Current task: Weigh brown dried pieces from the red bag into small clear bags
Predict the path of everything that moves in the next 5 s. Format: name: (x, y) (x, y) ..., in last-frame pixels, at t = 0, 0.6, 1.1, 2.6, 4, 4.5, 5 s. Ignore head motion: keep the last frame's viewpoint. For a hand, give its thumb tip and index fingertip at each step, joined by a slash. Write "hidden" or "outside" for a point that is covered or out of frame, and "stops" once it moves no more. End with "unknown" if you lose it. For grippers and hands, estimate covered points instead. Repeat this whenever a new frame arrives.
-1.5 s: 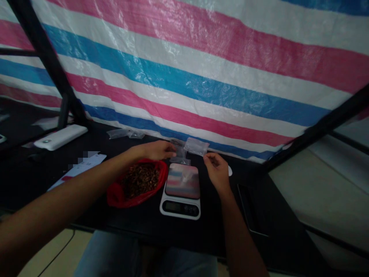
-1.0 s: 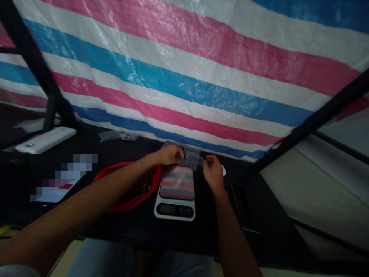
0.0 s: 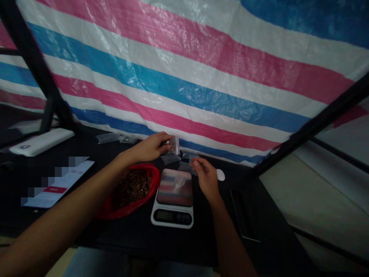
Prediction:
small clear zip bag with a red seal line: (172, 145) (170, 170) (172, 175) (169, 179) (175, 172) (177, 177) (178, 175)
left hand: (170, 146)/(176, 143) (172, 170)/(182, 165) (173, 170)/(166, 175) (174, 174)/(167, 183) (180, 177)/(176, 175) (176, 183)/(179, 176) (174, 180)/(170, 184)
right hand: (194, 162)/(190, 161) (178, 172)/(177, 174) (176, 174)/(177, 180) (174, 178)/(176, 179) (178, 174)/(181, 173) (177, 176)/(186, 180) (180, 177)/(188, 182)

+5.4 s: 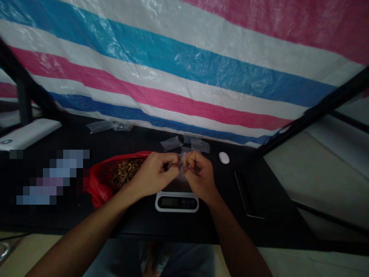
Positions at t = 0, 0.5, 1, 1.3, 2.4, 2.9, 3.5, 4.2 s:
small clear zip bag with a red seal line: (181, 165) (179, 168) (159, 157) (130, 164) (122, 167) (121, 157) (120, 150) (128, 158)
left hand: (174, 166)/(166, 172) (189, 184)/(190, 151) (168, 164)/(164, 154) (130, 165)/(129, 159) (118, 169)/(120, 163) (115, 168)/(129, 157) (114, 156)/(130, 147) (130, 164)/(135, 156)
right hand: (185, 168)/(195, 170) (187, 169)/(196, 168) (196, 160)/(199, 158) (194, 162)/(195, 159) (192, 161)/(191, 160) (196, 158)/(194, 157) stops

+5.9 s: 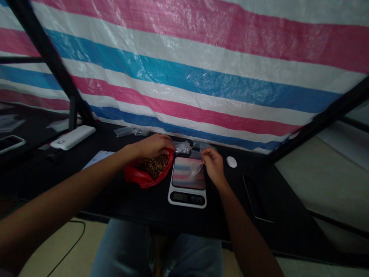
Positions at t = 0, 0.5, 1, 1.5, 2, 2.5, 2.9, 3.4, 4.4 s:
left hand: (168, 151)/(175, 152) (165, 147)/(171, 151) (169, 148)/(171, 146) (165, 172)/(172, 158) (159, 162)/(164, 152) (154, 160)/(159, 160) (151, 154)/(157, 157) (172, 156)/(177, 161) (196, 168)/(199, 171)

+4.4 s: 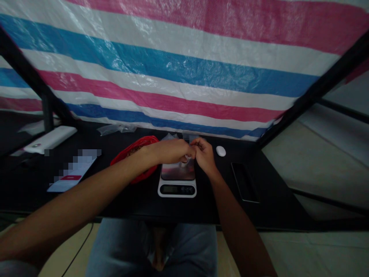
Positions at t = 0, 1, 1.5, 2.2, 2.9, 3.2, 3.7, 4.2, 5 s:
left hand: (185, 161)/(187, 163) (142, 160)/(150, 156) (143, 157)/(149, 155) (148, 152)/(152, 154) (179, 157)/(183, 161) (179, 150)/(183, 152) (147, 140)/(148, 141) (144, 129)/(146, 138) (153, 154)/(158, 151)
right hand: (193, 147)/(191, 146) (190, 154)/(188, 156) (180, 165)/(180, 156) (184, 148)/(183, 148) (187, 146)/(186, 150) (187, 150)/(184, 150) (187, 150)/(183, 151) (149, 160)/(142, 155) (178, 152)/(174, 155)

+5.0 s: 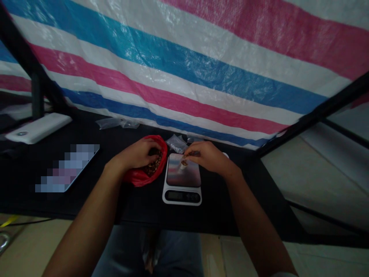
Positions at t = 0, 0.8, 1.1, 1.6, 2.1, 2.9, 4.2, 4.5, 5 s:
left hand: (158, 155)/(163, 152) (156, 151)/(160, 154) (156, 148)/(162, 150) (158, 148)/(164, 149) (181, 155)/(183, 155) (187, 158)/(189, 160) (170, 150)/(172, 150) (183, 158)/(186, 158) (188, 163)/(193, 163)
right hand: (186, 157)/(182, 159) (184, 160)/(180, 161) (181, 152)/(174, 153) (186, 175)/(189, 173) (192, 176)/(190, 178) (195, 176)/(191, 177) (191, 162)/(189, 161) (186, 158)/(183, 161) (192, 153)/(190, 156)

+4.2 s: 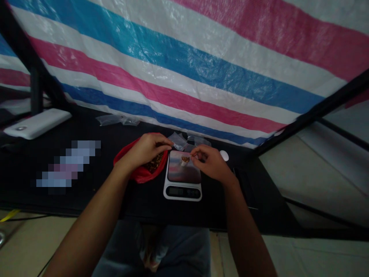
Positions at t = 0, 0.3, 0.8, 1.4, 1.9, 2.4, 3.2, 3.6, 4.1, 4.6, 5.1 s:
left hand: (172, 147)/(174, 147) (185, 154)/(187, 155) (189, 159)/(194, 160) (159, 155)/(161, 155) (160, 150)/(163, 153) (189, 155)/(192, 157) (187, 154)/(193, 154) (179, 163)/(182, 158) (183, 154)/(185, 148) (166, 153)/(169, 152) (160, 154)/(162, 156)
right hand: (192, 159)/(190, 158) (187, 155)/(185, 158) (194, 150)/(191, 153) (194, 152)/(192, 156) (194, 152)/(192, 156) (193, 153)/(191, 155) (190, 157)/(190, 156) (191, 155)/(190, 157) stops

